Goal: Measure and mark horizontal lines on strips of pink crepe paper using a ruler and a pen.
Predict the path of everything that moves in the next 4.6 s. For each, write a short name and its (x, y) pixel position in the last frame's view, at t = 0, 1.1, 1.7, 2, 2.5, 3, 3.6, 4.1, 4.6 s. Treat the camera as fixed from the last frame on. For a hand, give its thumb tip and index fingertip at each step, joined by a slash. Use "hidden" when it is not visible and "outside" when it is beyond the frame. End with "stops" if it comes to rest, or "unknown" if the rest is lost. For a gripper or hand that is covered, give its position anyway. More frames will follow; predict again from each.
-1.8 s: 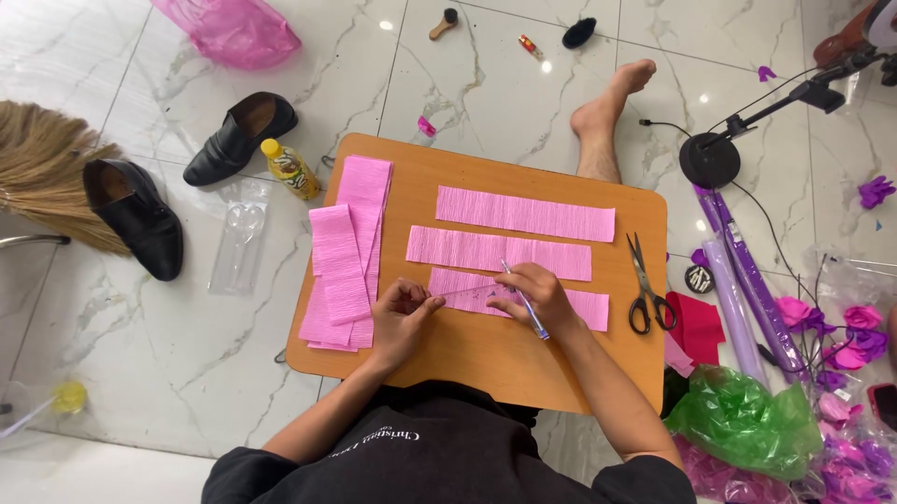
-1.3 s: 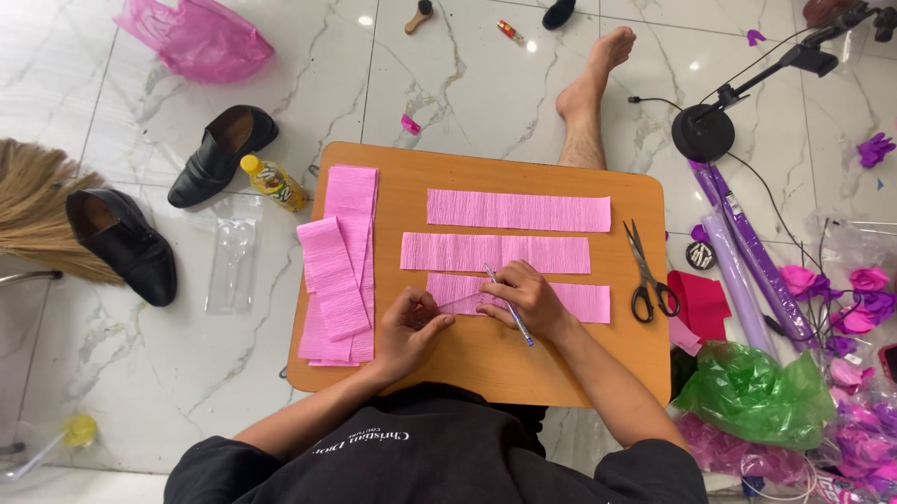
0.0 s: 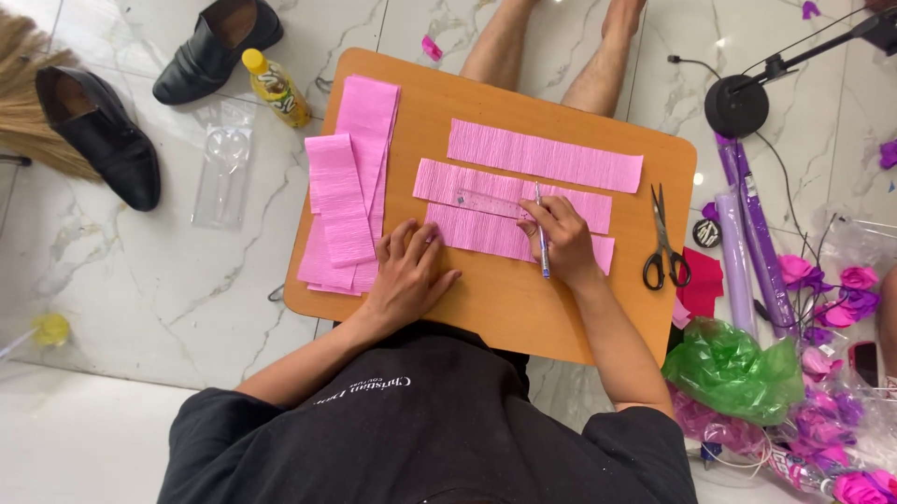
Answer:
clear plastic ruler: (507, 209) (500, 234) (502, 241) (502, 244) stops
blue ballpoint pen: (541, 231) (528, 264) (520, 272) stops
left hand: (455, 274)/(437, 238) (473, 293)/(462, 252) (473, 295)/(462, 253) (472, 296)/(461, 255) stops
right hand: (518, 221)/(522, 203) (514, 251)/(506, 236) (503, 255)/(495, 247) (501, 259)/(494, 251) stops

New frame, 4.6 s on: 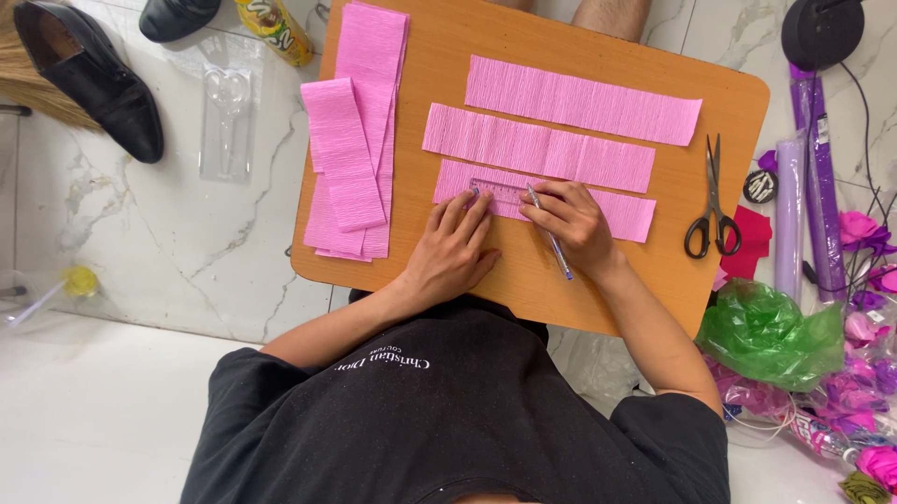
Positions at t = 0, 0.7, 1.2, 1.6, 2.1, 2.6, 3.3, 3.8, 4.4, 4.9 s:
clear plastic ruler: (531, 199) (529, 200) (529, 201) (528, 203) (526, 203) (525, 202) (524, 203) (519, 215) (492, 254) (483, 258)
blue ballpoint pen: (549, 232) (547, 233) (581, 223) (565, 179) (561, 175) (559, 177) (559, 178) (554, 181) (547, 195) (543, 197)
right hand: (528, 215)/(524, 205) (528, 217)/(523, 206) (556, 197)/(546, 182) (523, 185)/(524, 179) (520, 186)/(521, 184) (518, 186)/(520, 185) (517, 187)/(520, 186) (514, 188)/(516, 187) (509, 195)/(514, 191) (509, 197)/(514, 191)

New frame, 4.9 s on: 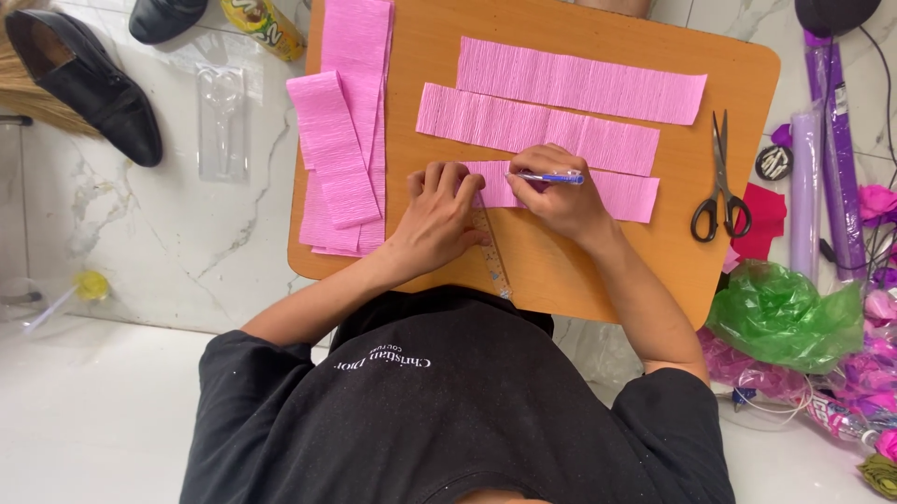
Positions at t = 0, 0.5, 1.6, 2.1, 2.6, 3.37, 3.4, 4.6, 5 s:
clear plastic ruler: (485, 242) (476, 229) (488, 224) stops
left hand: (484, 241)/(480, 182) (483, 216)/(503, 169) (488, 222)/(495, 170) stops

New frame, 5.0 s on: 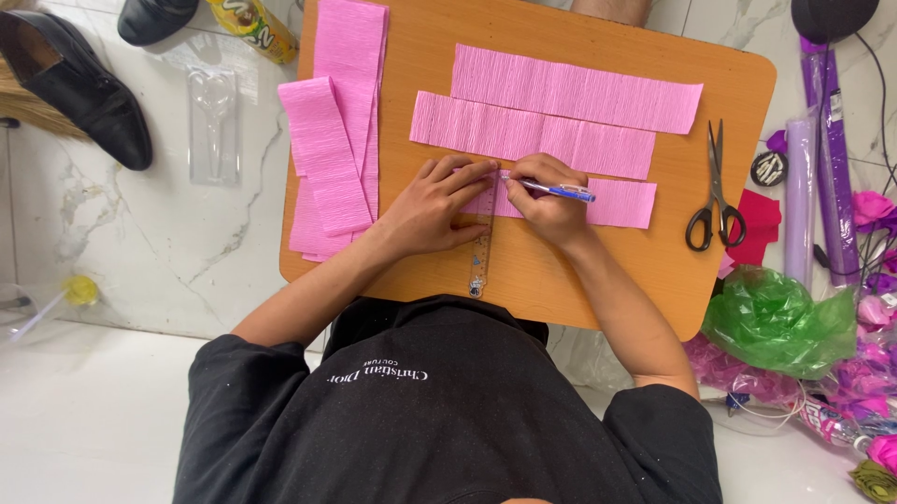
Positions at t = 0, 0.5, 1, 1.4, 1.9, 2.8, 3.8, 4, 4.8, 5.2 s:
right hand: (509, 177)/(512, 177) (508, 181)/(510, 182) (508, 183)/(511, 183) (507, 183)/(510, 184) (508, 185)/(510, 186) (505, 191)/(506, 191) (506, 195)/(507, 195) (507, 198)/(507, 197) stops

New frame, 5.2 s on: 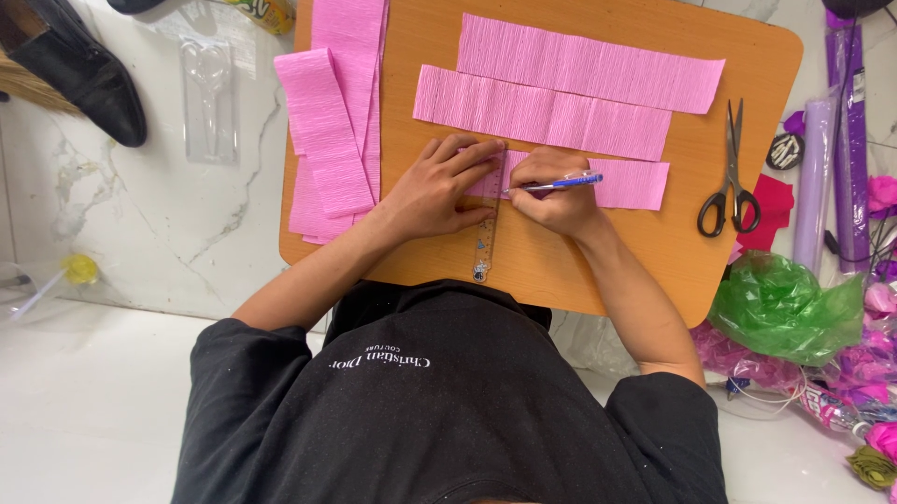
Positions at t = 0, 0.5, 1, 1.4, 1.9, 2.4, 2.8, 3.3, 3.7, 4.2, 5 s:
clear plastic ruler: (489, 216) (488, 215) (485, 215) (478, 216) (482, 224) (509, 247) (572, 163) (577, 164) (582, 158) (578, 158) (576, 167)
blue ballpoint pen: (554, 185) (551, 187) (566, 178) (622, 170) (553, 185) (580, 173) (633, 139) (647, 124) (644, 115) (641, 116) (636, 130)
pink crepe paper strip: (548, 176) (548, 176) (548, 176) (548, 176) (553, 185) (567, 170) stops
left hand: (488, 215)/(492, 165) (487, 214)/(492, 165) (486, 215)/(491, 162) (476, 205)/(490, 160) (477, 215)/(496, 152) (499, 248)/(504, 242) (512, 147)/(506, 141) (527, 180)/(531, 120) (532, 173)/(531, 126) (525, 171)/(525, 132) (518, 171)/(504, 146)
right hand: (516, 189)/(516, 188) (512, 194)/(515, 192) (520, 187)/(525, 187) (592, 141)/(588, 128) (525, 167)/(531, 154) (543, 148)/(539, 137) (663, 152)/(583, 131) (635, 167)/(611, 129) (628, 157)/(606, 120) (627, 156)/(609, 124) (613, 170)/(609, 141)

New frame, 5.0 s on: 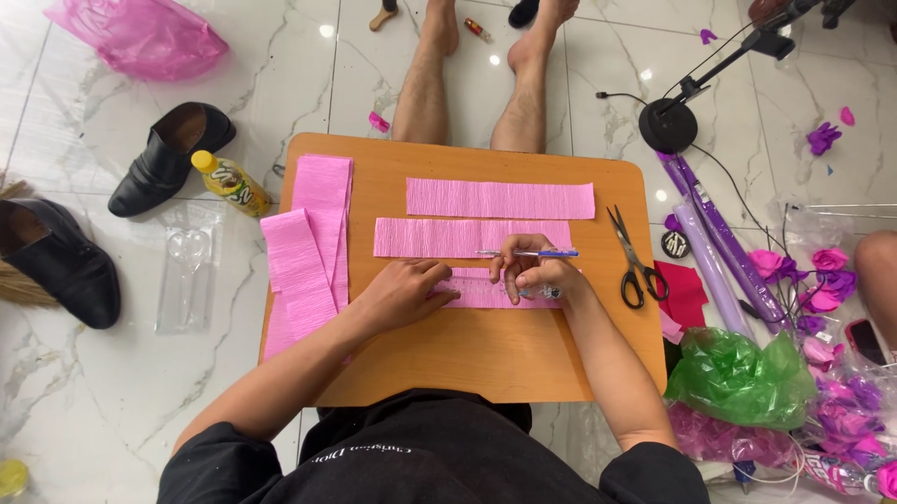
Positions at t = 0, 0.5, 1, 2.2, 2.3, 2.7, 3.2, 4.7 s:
clear plastic ruler: (496, 286) (480, 296) (495, 266) (487, 280) (487, 284) (488, 287) (487, 292) (486, 294)
blue ballpoint pen: (528, 253) (494, 299) (519, 284) (493, 300) (492, 302) (492, 305) stops
pink crepe paper strip: (485, 288) (485, 288) (491, 273) (463, 279) stops
left hand: (454, 296)/(440, 281) (449, 299)/(436, 283) (444, 311)/(430, 272) (455, 339)/(442, 300) (454, 339)/(442, 300) (453, 338)/(445, 303) (453, 340)/(446, 313) (453, 343)/(444, 316)
right hand: (523, 283)/(514, 264) (475, 321)/(473, 287) (497, 277)/(498, 269) (476, 292)/(470, 282) (476, 294)/(469, 282) (473, 299)/(468, 286) (471, 304)/(467, 292) (471, 305)/(468, 294)

